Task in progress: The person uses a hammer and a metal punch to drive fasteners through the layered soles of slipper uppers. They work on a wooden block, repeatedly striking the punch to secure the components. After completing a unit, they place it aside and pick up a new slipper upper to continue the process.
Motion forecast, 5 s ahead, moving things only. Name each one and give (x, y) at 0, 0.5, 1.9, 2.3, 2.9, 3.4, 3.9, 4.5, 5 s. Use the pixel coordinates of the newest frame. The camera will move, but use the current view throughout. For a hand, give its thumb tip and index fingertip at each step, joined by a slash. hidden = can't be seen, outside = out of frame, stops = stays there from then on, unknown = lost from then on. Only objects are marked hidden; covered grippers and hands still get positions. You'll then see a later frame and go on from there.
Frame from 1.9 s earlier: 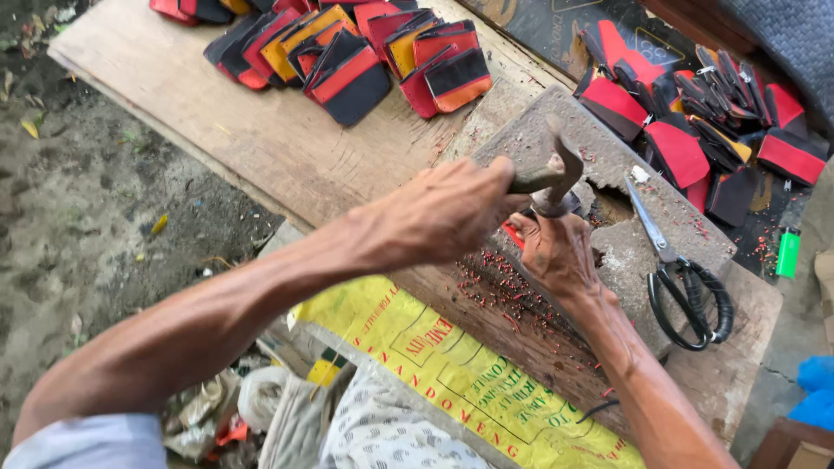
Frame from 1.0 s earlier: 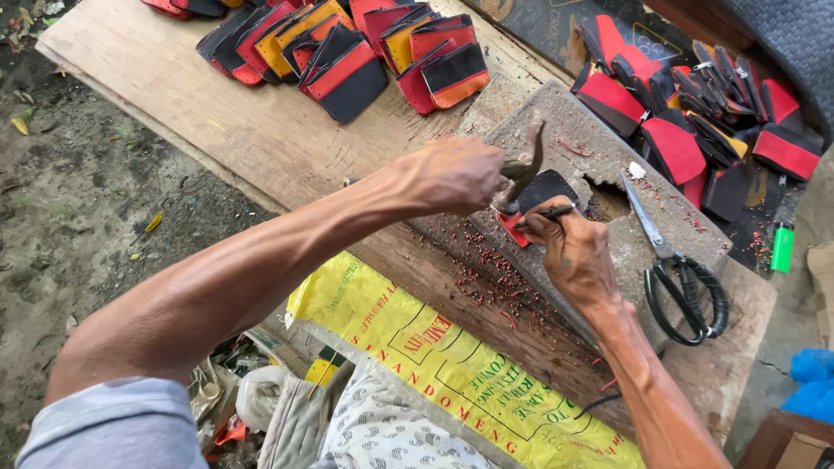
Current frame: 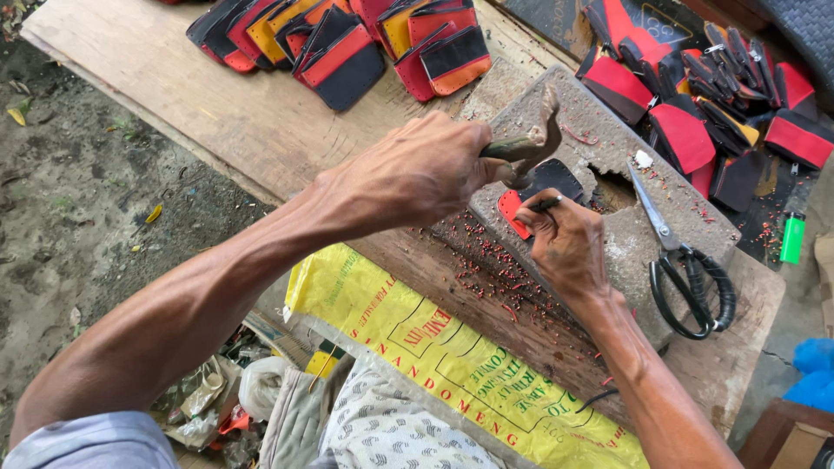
claw hammer: (516, 150) (567, 160) (520, 173) (518, 174) (606, 157) (615, 111) (513, 195) (520, 184) (520, 185)
metal punch: (543, 205) hidden (562, 211) (558, 213) hidden hidden (570, 198) (567, 207) (558, 211)
red and black leather piece: (541, 190) (521, 228) (548, 193) (549, 193) hidden hidden (553, 188) (545, 196) (546, 195)
left hand: (508, 171)/(463, 176) (564, 179)/(527, 171) (503, 187)/(482, 180) (507, 191)/(478, 189) (575, 188)/(543, 173) (627, 172)/(596, 151) (495, 213)/(469, 203) (505, 201)/(477, 197) (500, 204)/(480, 193)
right hand: (524, 206)/(527, 211) (528, 212)/(532, 213) (544, 211)/(540, 215) (537, 212)/(538, 217) (541, 215)/(549, 223) (524, 228)/(538, 227) (545, 200)/(553, 211) (548, 208)/(546, 216) (537, 212)/(543, 221)

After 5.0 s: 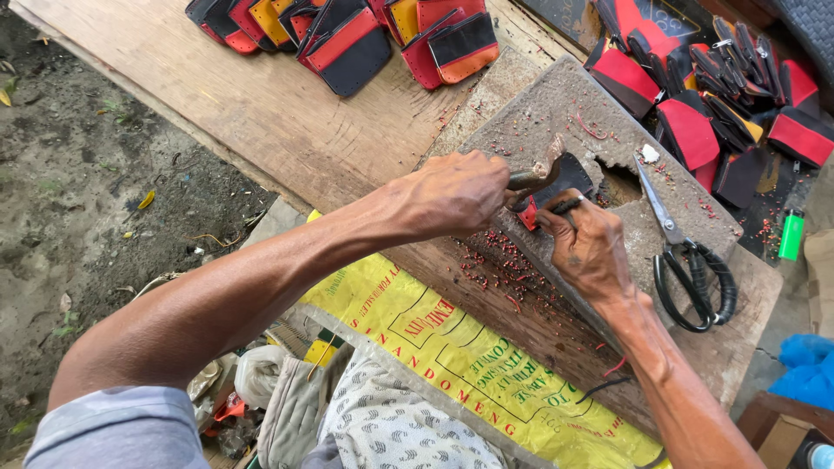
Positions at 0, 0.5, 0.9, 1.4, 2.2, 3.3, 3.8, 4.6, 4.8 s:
claw hammer: (524, 180) (532, 179) (594, 166) (706, 64) (429, 221) (435, 159) stops
metal punch: (563, 207) (565, 212) (565, 210) hidden hidden (618, 245) (719, 151) (754, 167) (645, 205)
red and black leather piece: (553, 190) (551, 197) hidden hidden (633, 191) (462, 125) (346, 82) stops
red and black leather piece: (688, 130) (688, 130) (688, 130) (688, 130) (688, 130) (688, 130) (688, 130) (738, 125) (631, 155)
left hand: (505, 199)/(485, 187) (529, 194)/(493, 187) (575, 188)/(546, 172) (651, 149)/(642, 131) (521, 236)/(529, 192) (446, 120)/(444, 92) (470, 237)/(490, 194) (508, 181)/(522, 138) (580, 181)/(575, 152)
right hand: (542, 208)/(547, 217) (542, 213)/(548, 219) (546, 214)/(552, 212) (552, 214)/(549, 213) (666, 227)/(671, 213) (631, 223)/(613, 240) (678, 165)/(669, 158) (707, 172)/(719, 175) (616, 211)/(617, 211)

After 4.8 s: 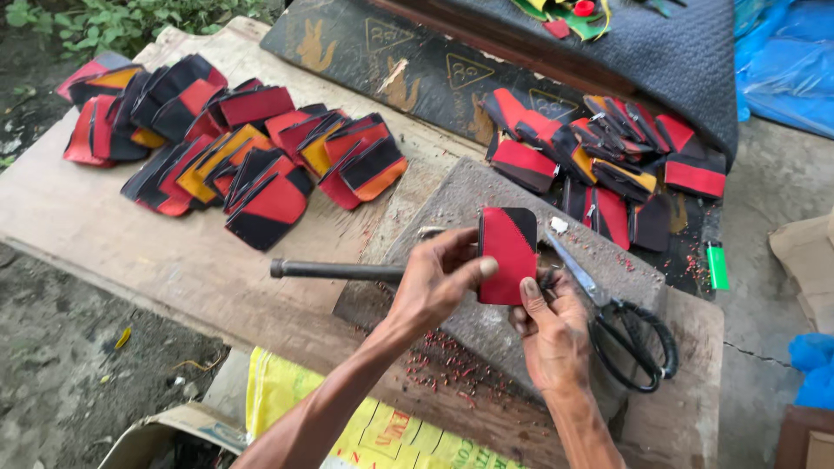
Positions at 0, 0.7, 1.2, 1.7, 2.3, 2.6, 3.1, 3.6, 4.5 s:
metal punch: (547, 283) (518, 310) (520, 307) (513, 278) (505, 275) (488, 313) (493, 338) (493, 338) hidden
red and black leather piece: (507, 255) (473, 304) (466, 320) (467, 300) (455, 297) (396, 292) (397, 319) (411, 315) (428, 325)
black-handled scissors: (602, 302) (602, 302) (602, 302) (602, 302) (602, 302) (602, 302) (599, 306) (609, 300) (506, 354)
left hand: (489, 264)/(483, 233) (474, 283)/(481, 267) (473, 284)/(476, 269) (468, 312)/(469, 292) (467, 313)/(465, 288) (434, 286)/(432, 270) (443, 308)/(465, 274) (454, 304)/(458, 280) (478, 313)/(470, 293)
right hand: (532, 282)/(536, 279) (494, 314)/(497, 298) (490, 296)/(500, 292) (495, 277)/(498, 281) (500, 283)/(498, 268) (490, 326)/(491, 303) (597, 344)/(613, 311) (623, 353)/(634, 324) (480, 410)/(477, 408)

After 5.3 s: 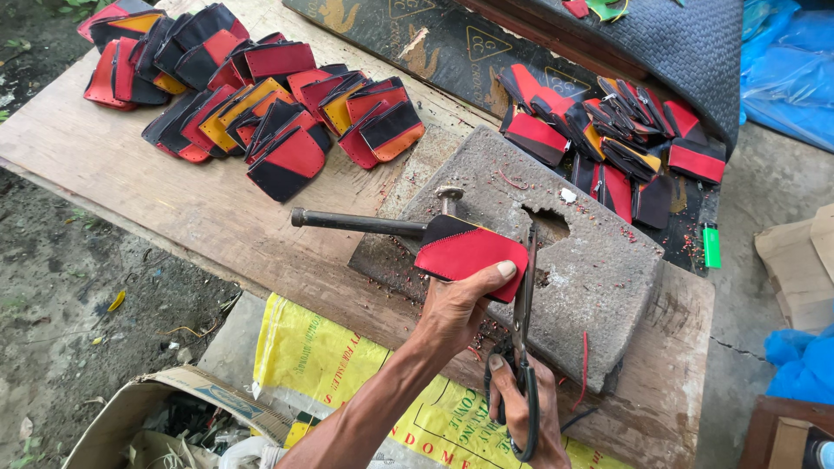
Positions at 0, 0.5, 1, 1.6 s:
black-handled scissors: (521, 317) (522, 323) (520, 325) (606, 299)
left hand: (505, 270)/(496, 257) (491, 277)/(495, 262) (491, 282)/(491, 258) (499, 304)/(498, 274)
right hand: (496, 360)/(496, 379) (493, 369)/(492, 377) (499, 368)/(495, 380) (585, 329)/(618, 334)

